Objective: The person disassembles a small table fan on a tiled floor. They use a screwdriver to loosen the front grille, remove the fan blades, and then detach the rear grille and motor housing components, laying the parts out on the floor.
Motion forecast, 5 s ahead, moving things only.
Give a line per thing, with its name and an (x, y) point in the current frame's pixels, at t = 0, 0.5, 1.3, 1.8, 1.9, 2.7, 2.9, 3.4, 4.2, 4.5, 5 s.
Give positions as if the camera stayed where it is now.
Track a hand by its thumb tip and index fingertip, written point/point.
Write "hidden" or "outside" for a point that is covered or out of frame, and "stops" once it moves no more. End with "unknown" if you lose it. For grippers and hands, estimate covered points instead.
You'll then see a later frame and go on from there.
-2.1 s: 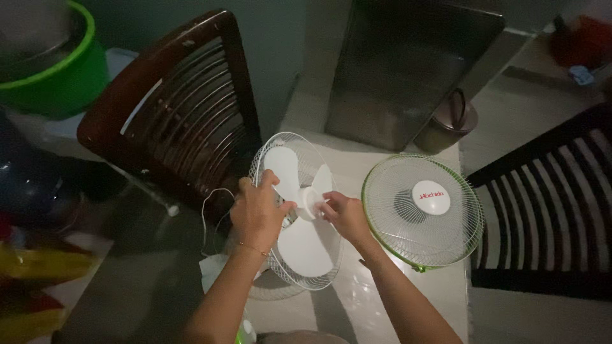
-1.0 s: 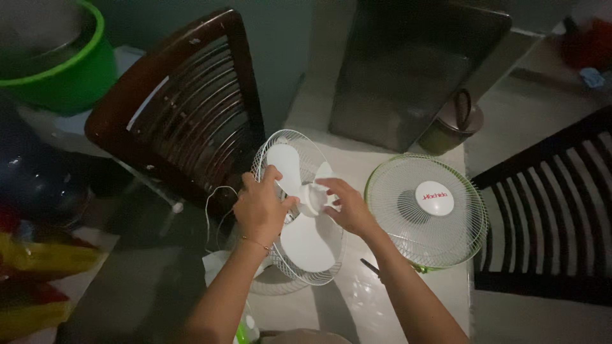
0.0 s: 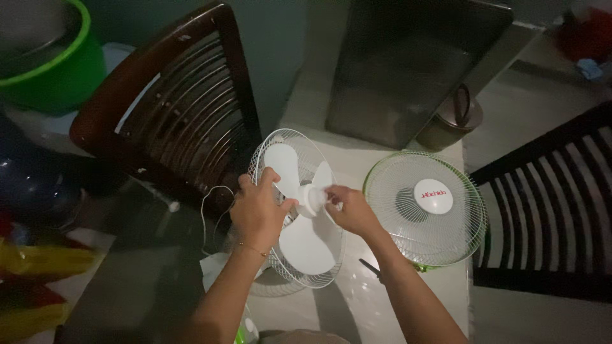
small white blade cap: (319, 198) (320, 199) (320, 197) (355, 177) (359, 171) (356, 166) (356, 166) (356, 166) (356, 166) (356, 166) hidden
white three-blade fan propeller: (306, 201) (308, 203) (307, 202) (310, 200) (310, 199) (312, 188) (318, 193) (340, 199) (378, 193) (372, 189) (323, 171)
white wire rear grille: (297, 207) (298, 209) (297, 207) (296, 208) (296, 206) (298, 192) (302, 198) (297, 202) (300, 202) (283, 188) (234, 175)
white and green fan body with motor: (234, 280) (234, 282) (234, 280) (234, 278) (233, 276) (237, 250) (242, 259) (244, 266) (246, 258) (245, 256) (236, 247)
left hand: (295, 203)/(273, 179) (294, 203)/(274, 177) (295, 203)/(276, 177) (293, 201)/(275, 175) (292, 202)/(275, 173) (292, 182)/(273, 151) (288, 185)/(268, 156) (267, 189)/(253, 153) (275, 264)/(255, 215) (271, 251)/(252, 213) (255, 247)/(226, 203)
right hand: (328, 206)/(323, 195) (344, 206)/(326, 190) (320, 206)/(319, 190) (352, 180)/(360, 172) (354, 176)/(359, 165) (319, 198)/(328, 173) (302, 206)/(321, 176) (333, 198)/(341, 175) (372, 189)/(373, 197) (369, 186)/(371, 179) (323, 168)/(332, 158)

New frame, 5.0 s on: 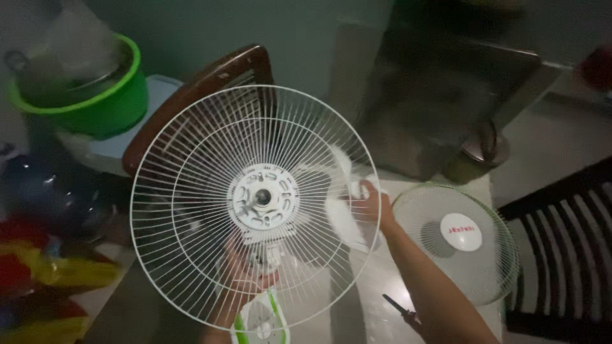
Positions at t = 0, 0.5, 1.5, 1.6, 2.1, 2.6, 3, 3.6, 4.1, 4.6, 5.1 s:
white three-blade fan propeller: (348, 199) (356, 226) (339, 209) stops
white wire rear grille: (262, 201) (302, 193) (348, 236) (352, 239) (359, 248) (350, 248) (353, 252) (355, 257) (362, 262) stops
white and green fan body with motor: (260, 272) (270, 274) (284, 295) (285, 297) (281, 301) (275, 304) (274, 302) (278, 294) (279, 291) (289, 286) (285, 289)
left hand: (278, 274)/(253, 228) (290, 274)/(270, 225) (308, 302)/(298, 246) (309, 304)/(301, 247) (316, 309)/(309, 251) (311, 311)/(306, 253) (313, 312)/(310, 255) (316, 305)/(318, 263) (309, 299)/(314, 263) (349, 297)/(352, 253) (348, 296)/(351, 251)
right hand: (347, 196)/(356, 186) (318, 218)/(330, 201) (451, 250)/(437, 236) (449, 257)/(436, 242) (440, 269)/(434, 255) (424, 271)/(418, 260) (413, 276)/(408, 265) (408, 282)/(432, 268) (313, 324)/(322, 281) (312, 326)/(313, 289) (317, 333)/(315, 295)

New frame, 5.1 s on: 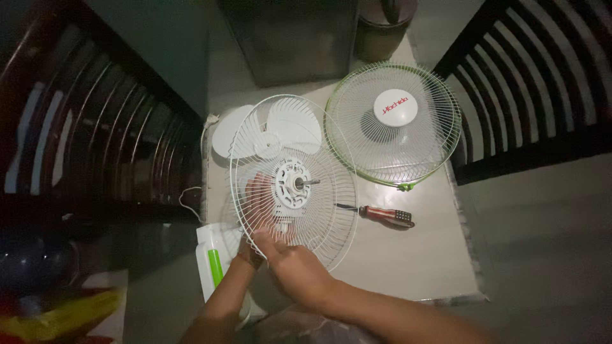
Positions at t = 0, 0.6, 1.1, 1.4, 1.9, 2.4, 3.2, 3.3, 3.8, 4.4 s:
white and green fan body with motor: (234, 241) (231, 238) (229, 240) (229, 230) (235, 228) (240, 226) (237, 226) stops
left hand: (299, 217)/(285, 176) (299, 224)/(288, 179) (298, 224)/(289, 178) (298, 224)/(288, 175) (297, 220)/(282, 171) (300, 226)/(282, 172) (295, 222)/(278, 168) stops
right hand: (278, 264)/(262, 234) (282, 264)/(267, 225) (316, 115)/(314, 122) (321, 110)/(319, 116) (297, 188)/(310, 169) (303, 195)/(303, 174) (302, 185)/(294, 170) (308, 190)/(299, 172) (300, 179)/(315, 171) (299, 180)/(311, 166)

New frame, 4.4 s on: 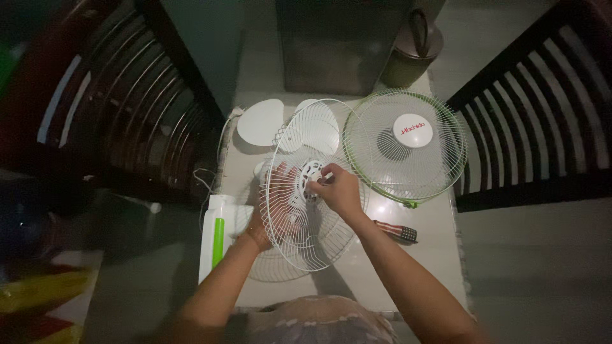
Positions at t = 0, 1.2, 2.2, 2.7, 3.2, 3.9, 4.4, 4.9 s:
right hand: (310, 186)/(322, 175) (309, 189)/(320, 171) (316, 198)/(313, 180) (312, 193)/(317, 176) (312, 194)/(320, 172) (309, 193)/(311, 177) (313, 194)/(312, 179) (314, 189)/(328, 169)

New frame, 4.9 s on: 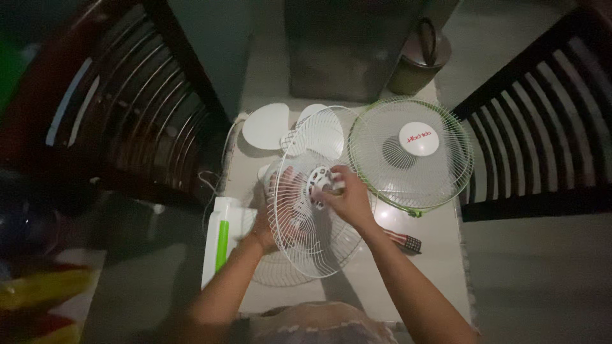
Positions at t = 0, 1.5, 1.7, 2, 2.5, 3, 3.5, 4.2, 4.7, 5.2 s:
white wire rear grille: (318, 188) (318, 189) (316, 190) (317, 189) (320, 186) (320, 189) (321, 190) (376, 164) (400, 219) (381, 224)
white plastic lock ring nut: (327, 186) (329, 191) (327, 192) (350, 197) (433, 244) stops
white and green fan body with motor: (246, 222) (255, 225) (255, 225) (255, 225) (255, 225) (256, 222) (249, 224) (251, 221) (254, 228) (255, 239)
left hand: (311, 238)/(300, 175) (266, 195)/(265, 169) (290, 194)/(271, 163) (273, 181)/(275, 164) (258, 189)/(277, 182) (269, 230)/(260, 182) (268, 238)/(270, 187) (267, 240)/(259, 197) (270, 236)/(259, 204) (265, 242)/(248, 214)
right hand: (318, 194)/(332, 174) (324, 204)/(327, 183) (322, 209)/(325, 185) (345, 206)/(350, 186) (424, 248)/(437, 239) (319, 236)/(333, 208) (295, 263)/(295, 232) (392, 282)/(379, 243) (422, 311)/(389, 284) (409, 308)/(393, 286)

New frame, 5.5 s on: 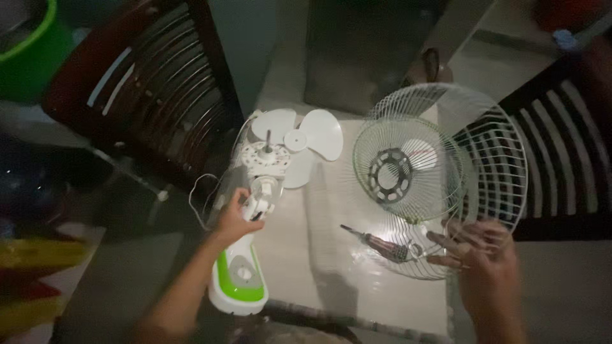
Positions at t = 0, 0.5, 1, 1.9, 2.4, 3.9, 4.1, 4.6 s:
white wire rear grille: (406, 177) (352, 220) (341, 219) stops
white and green fan body with motor: (250, 216) (249, 215) (248, 215) (245, 216) (237, 215) (233, 215) (234, 211) (238, 213)
left hand: (263, 222)/(249, 197) (264, 219)/(248, 196) (263, 216)/(249, 192) (259, 215)/(243, 189) (244, 190)/(240, 183) (239, 203)/(236, 186) (230, 200)/(232, 188) (246, 206)/(236, 186)
right hand: (465, 243)/(470, 226) (410, 263)/(412, 246) (391, 258)/(409, 254) (287, 225)/(287, 215) (256, 211)/(260, 204) (250, 206)/(252, 211) (250, 209)/(251, 201) (260, 204)/(257, 204)

